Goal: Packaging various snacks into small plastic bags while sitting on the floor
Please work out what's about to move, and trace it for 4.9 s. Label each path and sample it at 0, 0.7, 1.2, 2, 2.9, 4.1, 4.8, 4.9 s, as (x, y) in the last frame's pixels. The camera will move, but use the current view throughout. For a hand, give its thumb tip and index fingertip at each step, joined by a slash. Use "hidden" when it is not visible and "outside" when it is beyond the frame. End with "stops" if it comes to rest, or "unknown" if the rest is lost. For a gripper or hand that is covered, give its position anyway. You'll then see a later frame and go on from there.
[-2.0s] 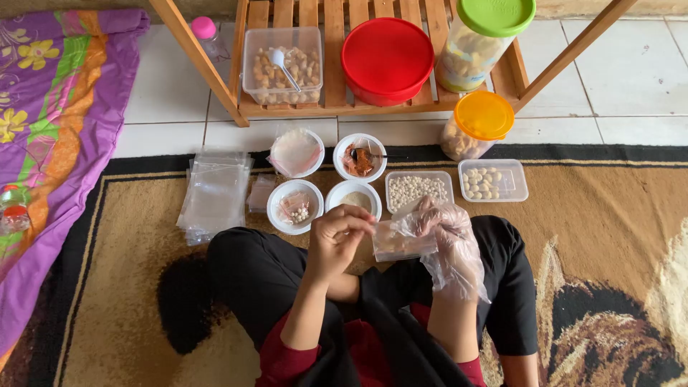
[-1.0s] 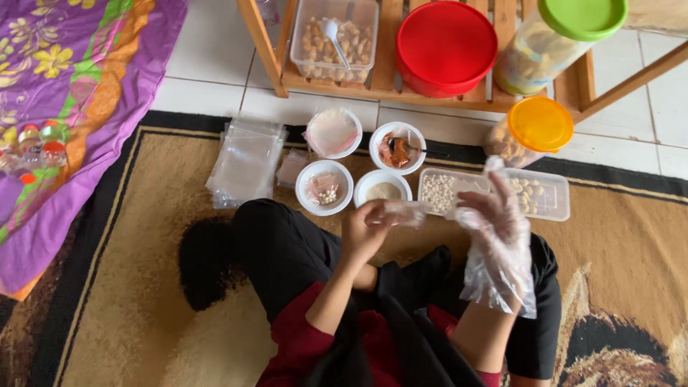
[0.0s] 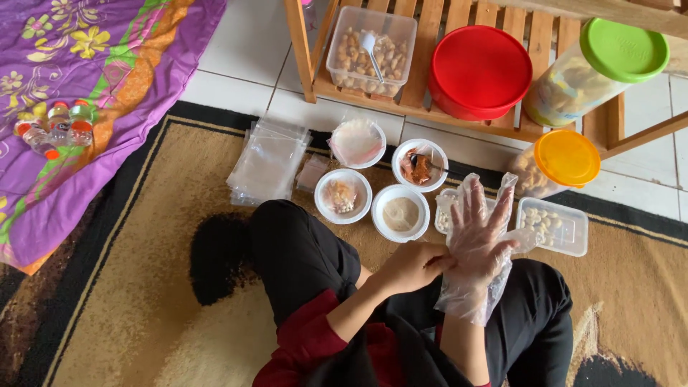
long clear plastic bag: (269, 160) (269, 160) (269, 160) (273, 155) (455, 197) (525, 231) (474, 215) (496, 218)
left hand: (452, 260)/(448, 266) (398, 254)/(399, 247) (382, 239)/(379, 237) (287, 184)/(259, 144) (456, 242)/(404, 180) (468, 220)/(479, 228) (504, 271)/(505, 276) (500, 276)/(478, 229)
right hand: (522, 250)/(509, 186) (448, 193)/(419, 148) (422, 169)/(410, 132) (473, 173)/(471, 131) (496, 200)/(499, 202) (513, 264)/(514, 254) (489, 255)/(475, 223) (480, 261)/(466, 233)

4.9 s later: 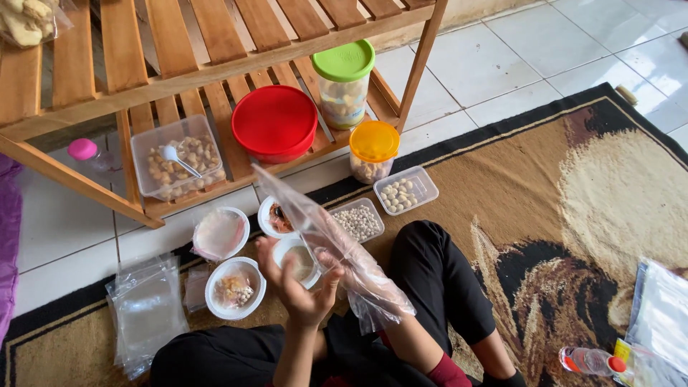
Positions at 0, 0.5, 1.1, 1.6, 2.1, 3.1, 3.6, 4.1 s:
long clear plastic bag: (317, 231) (322, 225) (326, 239) (316, 244) (300, 283) (306, 280) (293, 285) (283, 262)
left hand: (339, 274)/(292, 256) (376, 257)/(301, 220) (364, 270)/(307, 219) (365, 271)/(303, 233) (285, 248)/(289, 215) (268, 242)/(267, 239) (275, 233)/(237, 231) (276, 245)/(260, 243)
right hand: (329, 271)/(306, 257) (327, 257)/(309, 255) (342, 250)/(333, 259) (351, 238)/(349, 253) (316, 254)/(312, 229) (303, 269)/(297, 228) (300, 291)/(290, 260) (313, 260)/(277, 232)

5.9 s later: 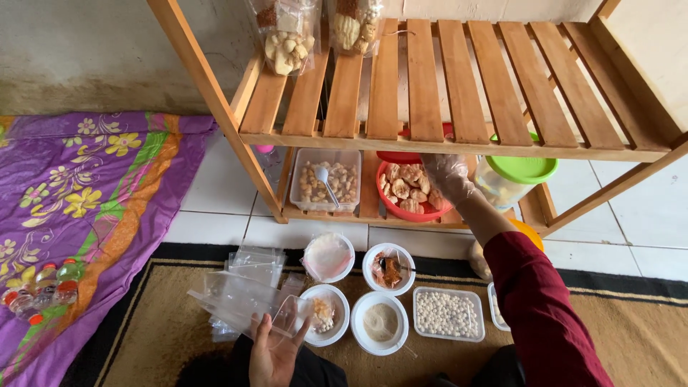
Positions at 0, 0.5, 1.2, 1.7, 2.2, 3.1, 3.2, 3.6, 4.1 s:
long clear plastic bag: (247, 303) (268, 308) (313, 291) (296, 285) (293, 287) (334, 261) (339, 262) (341, 278) (342, 287)
round red lid: (414, 148) (514, 155) (507, 159) stops
round puffy fried snack: hidden hidden hidden hidden (429, 188) (418, 234) (408, 270) (397, 316) (373, 309)
left hand: (268, 316)/(259, 320) (287, 321)/(283, 322) (329, 307)/(329, 300) (307, 300)/(302, 295) (307, 301)/(301, 296) (333, 269)/(337, 273) (334, 267)/(343, 266) (338, 301)/(344, 271) (341, 312)/(363, 276)
right hand: (430, 148)/(423, 142) (508, 179)/(504, 147) (427, 194)/(419, 180) (422, 182)/(427, 178) (422, 206)/(422, 171) (450, 253)/(420, 242) (417, 273)/(414, 253) (410, 320)/(410, 308) (396, 324)/(401, 323)

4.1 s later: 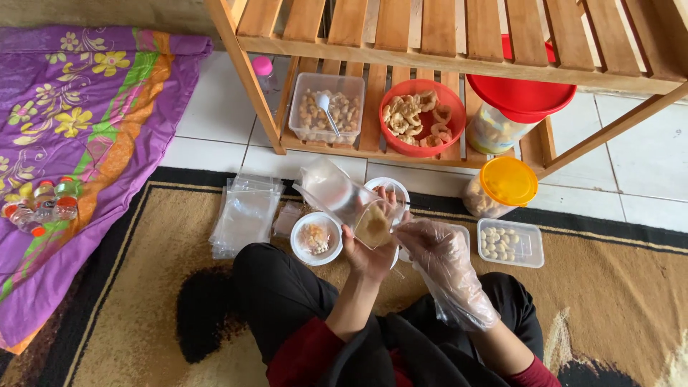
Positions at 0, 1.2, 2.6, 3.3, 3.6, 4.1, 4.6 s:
long clear plastic bag: (344, 200) (293, 196) (290, 204) (288, 216) (285, 219) (283, 218) (287, 212)
round red lid: (521, 86) (416, 99) (420, 110) stops
round puffy fried snack: (373, 224) (285, 190) (279, 196) (277, 209) (274, 212) (272, 212) (275, 206)
left hand: (342, 224)/(364, 194) (284, 221)/(311, 198) (278, 228)/(306, 207) (276, 242)/(302, 221) (273, 244)/(298, 221) (271, 244)/(299, 220) (274, 238)/(303, 216)
right hand: (395, 232)/(400, 233) (423, 127)/(404, 112) (429, 114)/(439, 86) (518, 104)/(512, 90) (500, 91)/(514, 95) (508, 94)/(506, 87) (552, 105)/(548, 96)

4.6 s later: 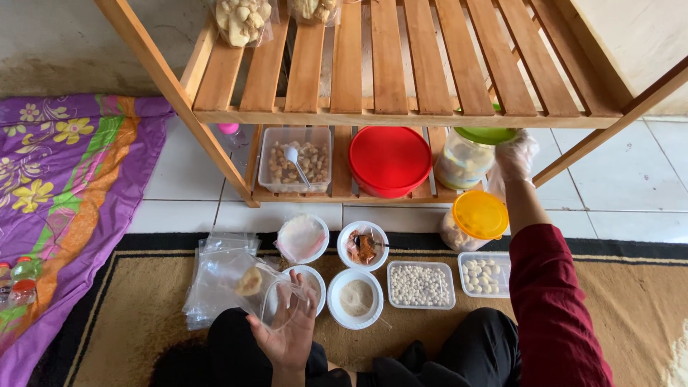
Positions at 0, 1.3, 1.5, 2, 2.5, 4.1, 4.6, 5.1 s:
round green lid: (487, 130) (491, 135) (485, 133) (487, 132) (477, 124) (393, 151) stops
right hand: (510, 145)/(505, 136) (519, 150)/(523, 150) (520, 130)/(514, 131) (514, 143)/(511, 134) (501, 127)/(496, 122) (481, 158)/(482, 146) (465, 156)/(471, 147) (443, 160)/(453, 148)

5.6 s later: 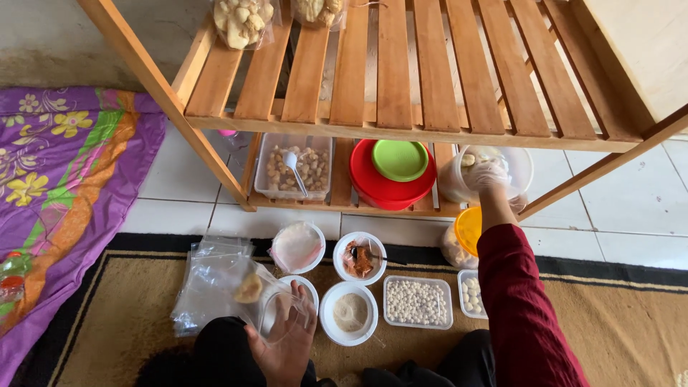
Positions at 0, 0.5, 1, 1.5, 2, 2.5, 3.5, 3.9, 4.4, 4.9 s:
long clear plastic bag: (260, 295) (261, 290) (252, 292) (255, 290) (254, 290) (257, 289) (326, 288) (327, 314) (330, 324) (344, 315)
tall clear snack jar: (484, 174) (477, 177) (468, 173) (465, 173) (466, 173) (468, 173) (474, 201) stops
round puffy fried snack: (248, 288) (249, 283) (240, 286) (243, 283) (242, 283) (245, 282) (289, 264) (293, 272) (294, 273) (311, 272)
long fried snack roll: hidden hidden hidden hidden hidden hidden (367, 330) (329, 339) (308, 324) (317, 309)
left hand: (248, 328)/(279, 298) (248, 322)/(281, 292) (238, 325)/(270, 292) (241, 323)/(273, 292) (241, 324)/(274, 293) (243, 322)/(275, 292) (339, 305)/(338, 274) (364, 337)/(355, 308) (366, 358)/(361, 314) (369, 358)/(370, 312)
right hand: (455, 173)/(467, 157) (461, 173)/(469, 175) (497, 180)/(479, 153) (475, 159)/(481, 167) (457, 156)/(466, 155) (479, 169)/(484, 153) (379, 348)/(376, 342) (332, 344)/(334, 330) (310, 341)/(308, 329) (307, 344)/(301, 336)

